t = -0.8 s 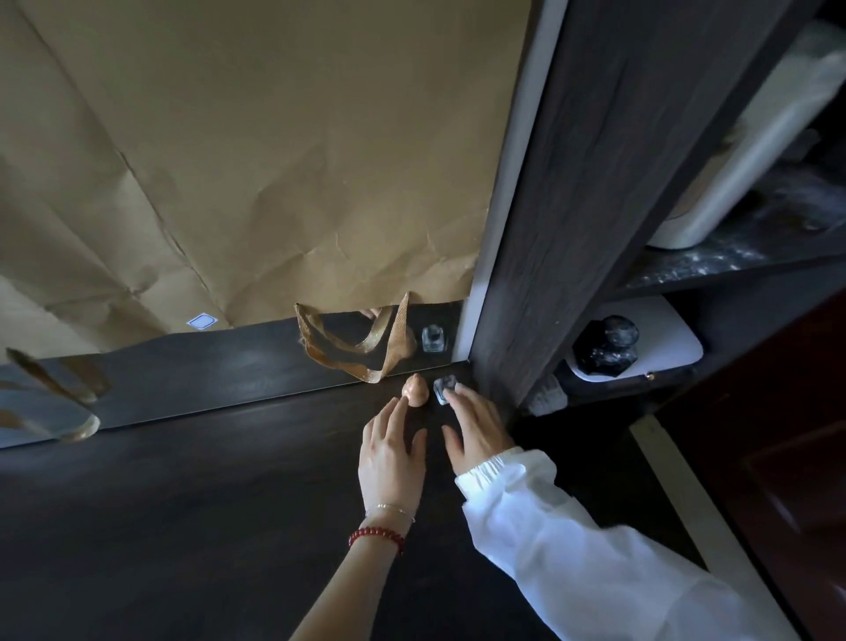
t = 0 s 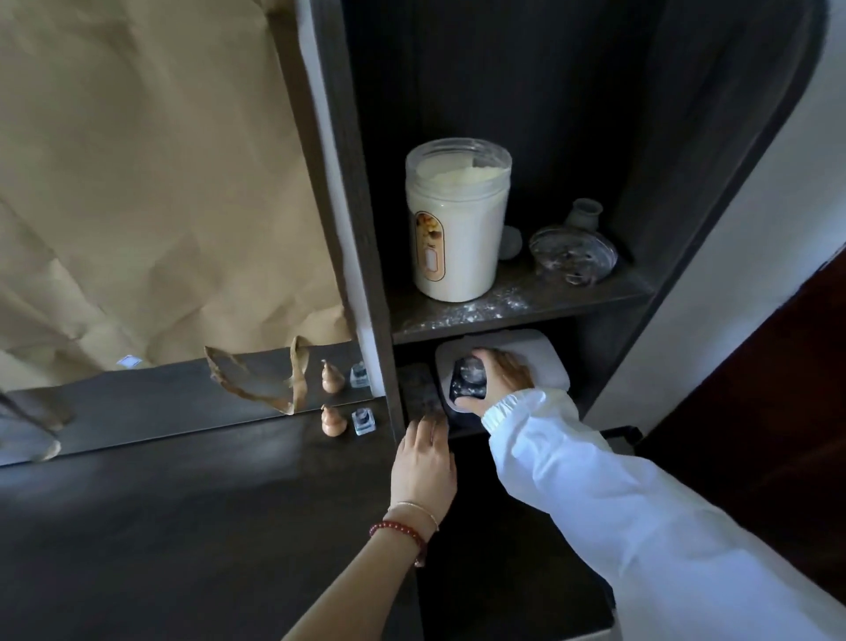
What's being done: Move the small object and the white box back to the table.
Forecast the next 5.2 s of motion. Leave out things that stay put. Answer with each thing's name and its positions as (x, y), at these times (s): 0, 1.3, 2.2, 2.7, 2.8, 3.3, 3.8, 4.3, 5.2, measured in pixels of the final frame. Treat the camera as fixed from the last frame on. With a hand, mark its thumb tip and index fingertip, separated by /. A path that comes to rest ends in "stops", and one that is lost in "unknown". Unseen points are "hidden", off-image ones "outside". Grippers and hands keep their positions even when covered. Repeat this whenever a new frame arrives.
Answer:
black faceted glass bottle: (468, 378) (542, 502) (572, 525) (542, 515) (508, 509) (61, 605) outside outside outside
small translucent plastic case: (419, 391) (477, 522) (514, 537) (498, 544) stops
left hand: (448, 480)/(442, 435) (453, 548)/(466, 531) (481, 553)/(500, 519) (481, 542)/(481, 511) (441, 530)/(439, 506) outside outside outside (0, 505)/(33, 478)
right hand: (456, 396)/(471, 348) (524, 529)/(537, 482) (557, 545)/(568, 509) (529, 540)/(537, 500) (495, 542)/(502, 494) outside/(75, 581) outside outside (84, 478)/(94, 445)

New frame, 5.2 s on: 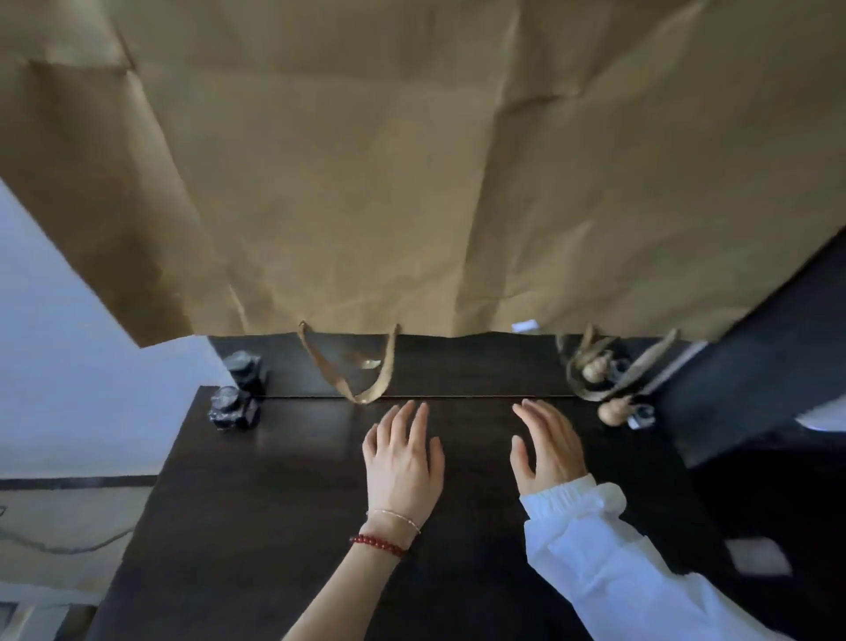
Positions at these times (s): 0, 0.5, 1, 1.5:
white box with gold clasp: (827, 416) (827, 416) (825, 398) outside
left hand: (436, 442)/(428, 420) outside (827, 415)/(761, 402) outside/(802, 484)
right hand: (516, 432)/(515, 403) outside outside outside

